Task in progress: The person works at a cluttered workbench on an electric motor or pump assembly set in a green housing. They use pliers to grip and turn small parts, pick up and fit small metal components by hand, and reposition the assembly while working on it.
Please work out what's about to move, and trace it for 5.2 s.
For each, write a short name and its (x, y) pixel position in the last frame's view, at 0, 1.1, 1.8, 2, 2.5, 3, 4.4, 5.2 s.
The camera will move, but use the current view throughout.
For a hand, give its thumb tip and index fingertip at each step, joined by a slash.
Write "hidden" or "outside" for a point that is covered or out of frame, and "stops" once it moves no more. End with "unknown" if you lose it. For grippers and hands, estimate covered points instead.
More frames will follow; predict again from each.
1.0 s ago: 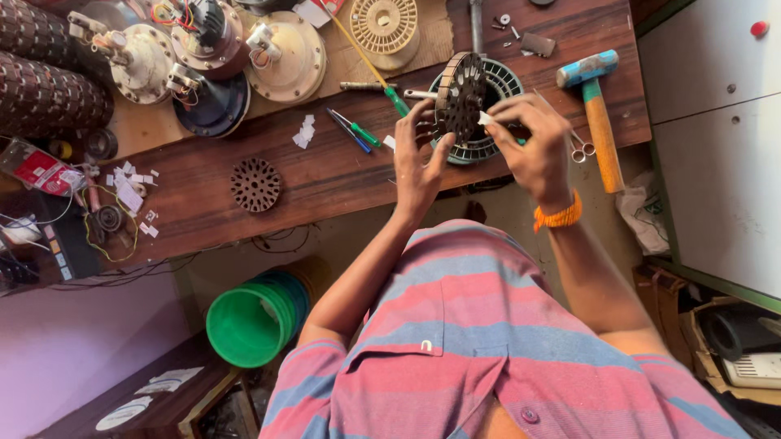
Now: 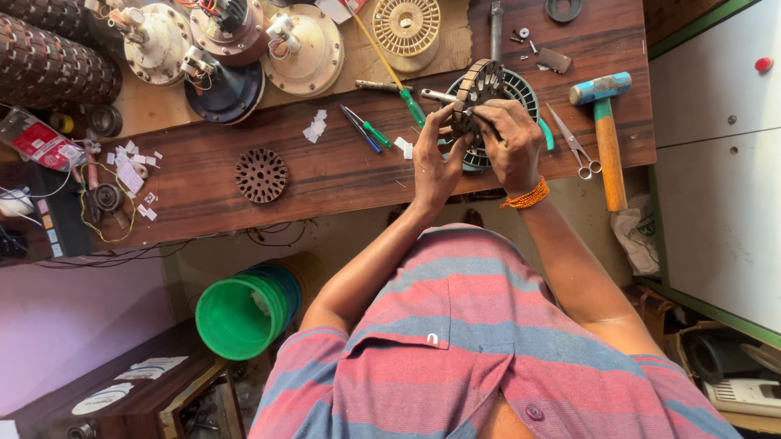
slotted metal stator with shaft: (476, 93) (481, 103) stops
steel scissors: (572, 143) (572, 143) (572, 143) (572, 143) (572, 143) (572, 143) (572, 149) (500, 184)
small white insulation paper piece: (404, 146) (404, 146) (404, 146) (402, 150) (409, 150) (420, 192) (466, 189) (512, 166)
left hand: (470, 135)/(456, 104) (472, 110)/(465, 85) (408, 158)/(409, 139) (415, 154)/(414, 138) (414, 148)/(405, 111) (425, 195)/(430, 183) (452, 189)/(453, 185) (488, 164)/(481, 154)
right hand: (476, 119)/(478, 106) (488, 117)/(494, 110) (528, 194)/(525, 200) (530, 188)/(527, 193) (482, 198)/(477, 201) (439, 185)/(436, 181) (577, 167)/(593, 146) (517, 254)/(481, 227)

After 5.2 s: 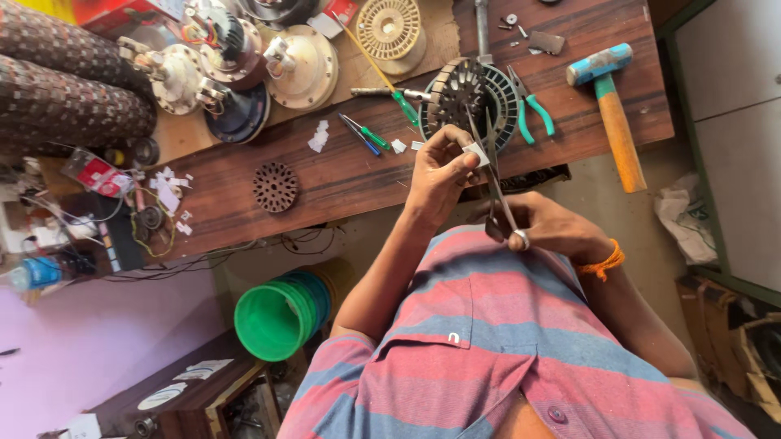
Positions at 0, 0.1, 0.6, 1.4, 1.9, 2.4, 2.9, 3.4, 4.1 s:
steel scissors: (491, 174) (480, 174) (474, 180) (466, 196) (489, 172) (523, 105) (486, 125) (535, 109) (502, 107)
small white insulation paper piece: (476, 155) (464, 148) (450, 149) (435, 170) (439, 165) (448, 161) (457, 157) (465, 154) (453, 155)
left hand: (473, 155)/(467, 146) (463, 153)/(455, 133) (447, 152)/(454, 140) (428, 172)/(438, 163) (426, 164)/(430, 157) (480, 191)/(486, 147) (474, 177)/(472, 148) (473, 154)/(472, 146) (454, 145)/(457, 126)
right hand: (510, 245)/(479, 221) (502, 252)/(469, 230) (498, 247)/(470, 226) (505, 255)/(485, 240) (509, 233)/(501, 226) (478, 169)/(479, 139) (479, 168)/(475, 150) (480, 155)/(484, 142) (472, 164)/(465, 145)

